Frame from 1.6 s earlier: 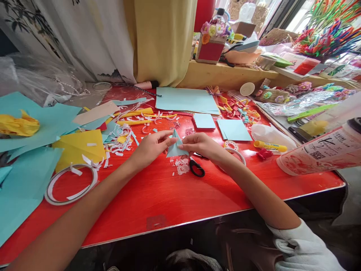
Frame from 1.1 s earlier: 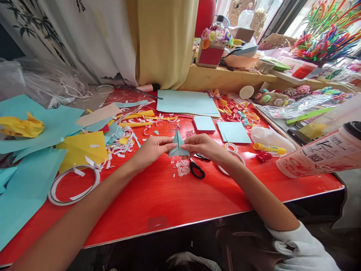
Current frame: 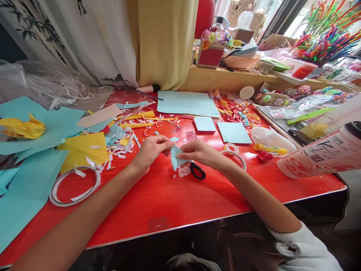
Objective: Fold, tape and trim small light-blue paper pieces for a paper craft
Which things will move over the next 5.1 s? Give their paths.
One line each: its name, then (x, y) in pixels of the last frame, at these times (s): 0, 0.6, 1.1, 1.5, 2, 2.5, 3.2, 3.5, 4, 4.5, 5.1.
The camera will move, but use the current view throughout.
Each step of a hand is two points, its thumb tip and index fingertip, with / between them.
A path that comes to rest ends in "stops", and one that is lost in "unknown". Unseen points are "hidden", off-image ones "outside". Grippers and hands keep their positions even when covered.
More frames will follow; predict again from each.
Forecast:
folded light-blue paper piece: (177, 157) (183, 148) (184, 150) (184, 151) (184, 155) (184, 157) (183, 155) (182, 156) (180, 158) stops
left hand: (175, 141)/(174, 148) (175, 142)/(177, 139) (178, 146)/(180, 141) (179, 147)/(181, 141) (179, 150)/(182, 147) (176, 150)/(182, 148) (177, 145)/(175, 150) (177, 145)/(174, 152) (175, 142)/(170, 151) (175, 142)/(167, 153) (177, 145)/(167, 154)
right hand: (178, 157)/(181, 161) (182, 146)/(180, 146) (181, 148)/(179, 152) (182, 150)/(182, 155) (181, 153)/(182, 156) (181, 151)/(180, 157) (179, 148)/(180, 157) (179, 150)/(182, 158) (178, 153)/(182, 159) (178, 153)/(182, 160) (179, 155)/(187, 162)

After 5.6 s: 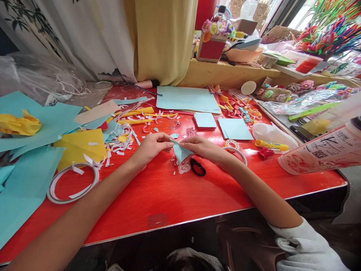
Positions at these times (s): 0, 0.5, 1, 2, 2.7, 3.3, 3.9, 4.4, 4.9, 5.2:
folded light-blue paper piece: (180, 152) (180, 156) (185, 155) (191, 143) (187, 149) (187, 153) (187, 152) (187, 151) (186, 152) (185, 154)
left hand: (176, 144)/(175, 143) (174, 140)/(174, 148) (179, 144)/(180, 141) (179, 145)/(183, 141) (180, 144)/(178, 148) (180, 144)/(179, 150) (179, 142)/(176, 152) (181, 143)/(177, 151) (177, 143)/(175, 152) (176, 145)/(174, 150)
right hand: (180, 144)/(182, 154) (177, 153)/(178, 156) (181, 153)/(182, 155) (187, 142)/(184, 141) (181, 144)/(181, 146) (182, 147)/(181, 151) (181, 147)/(181, 151) (182, 145)/(189, 154) (181, 145)/(190, 154) (181, 149)/(181, 154)

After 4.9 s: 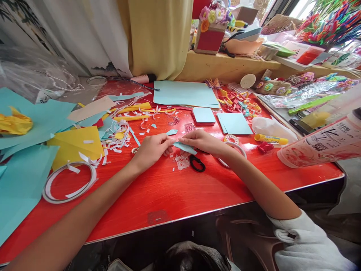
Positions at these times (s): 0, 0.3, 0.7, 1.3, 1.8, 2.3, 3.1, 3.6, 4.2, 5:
folded light-blue paper piece: (185, 148) (184, 150) (184, 152) (185, 153) (184, 151) (184, 150) (182, 149) (168, 146) (170, 136) (175, 140)
left hand: (176, 139)/(173, 149) (174, 141)/(172, 146) (174, 143)/(173, 148) (177, 145)/(175, 150) (176, 141)/(173, 149) (176, 139)/(174, 144) (174, 135)/(171, 144) (176, 133)/(177, 135) (179, 139)/(178, 135) (177, 140)/(180, 136)
right hand: (180, 140)/(189, 150) (179, 145)/(180, 150) (178, 148)/(178, 151) (180, 151)/(181, 154) (177, 147)/(184, 151) (178, 143)/(181, 149) (178, 143)/(181, 149) (175, 148)/(176, 153) (180, 132)/(181, 140) (185, 139)/(183, 138)

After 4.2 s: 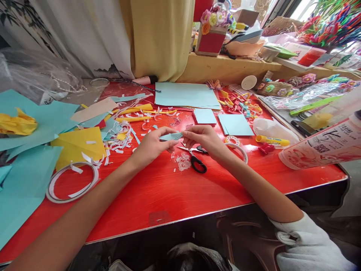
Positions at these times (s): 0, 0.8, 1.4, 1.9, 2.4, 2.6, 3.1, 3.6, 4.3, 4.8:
folded light-blue paper piece: (171, 137) (177, 141) (173, 142) (173, 143) (174, 144) (176, 149) (170, 131) (168, 135) (174, 141) (181, 140)
left hand: (180, 140)/(179, 136) (178, 141)/(182, 137) (182, 142)/(180, 142) (180, 142)/(181, 143) (177, 143)/(179, 143) (178, 144)/(180, 146) (177, 138)/(171, 145) (177, 137)/(174, 143) (174, 138)/(174, 141) (180, 140)/(182, 138)
right hand: (182, 133)/(183, 141) (186, 140)/(185, 139) (180, 142)/(180, 147) (179, 142)/(182, 147) (179, 147)/(182, 153) (179, 154)/(182, 159) (175, 145)/(176, 152) (172, 151)/(176, 156) (182, 142)/(185, 148) (182, 133)/(182, 138)

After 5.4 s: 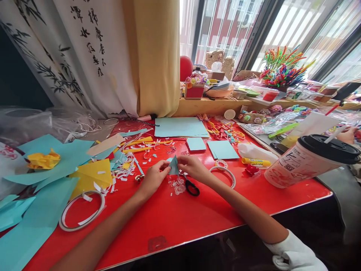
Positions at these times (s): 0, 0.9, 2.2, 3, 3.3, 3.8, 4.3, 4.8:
left hand: (172, 167)/(174, 166) (172, 165)/(173, 168) (167, 160)/(169, 159) (171, 164)/(172, 165) (171, 165)/(171, 165) (171, 166)/(171, 166) (170, 164)/(170, 162) (170, 164)/(170, 165)
right hand: (180, 166)/(174, 166) (172, 166)/(172, 164) (174, 166)/(179, 171) (174, 169)/(174, 167) (173, 169)/(173, 167) (173, 170)/(172, 168) (173, 168)/(171, 165) (172, 167)/(173, 170)

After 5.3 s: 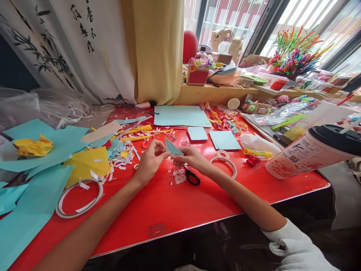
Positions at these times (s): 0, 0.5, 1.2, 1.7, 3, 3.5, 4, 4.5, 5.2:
folded light-blue paper piece: (172, 148) (168, 150) (170, 161) (172, 156) (172, 157) (172, 158) (173, 161) (174, 156) (171, 148)
left hand: (169, 152)/(164, 149) (169, 152)/(167, 150) (171, 153)/(173, 155) (170, 151)/(173, 148) (170, 152)/(175, 148) (171, 152)/(173, 151) (172, 154)/(172, 156) stops
right hand: (171, 158)/(173, 161) (171, 155)/(172, 161) (170, 162)/(173, 170) (176, 154)/(176, 157) (175, 152)/(174, 158) (175, 151)/(174, 158) (172, 158)/(177, 165) (174, 153)/(174, 155) (176, 151)/(177, 157)

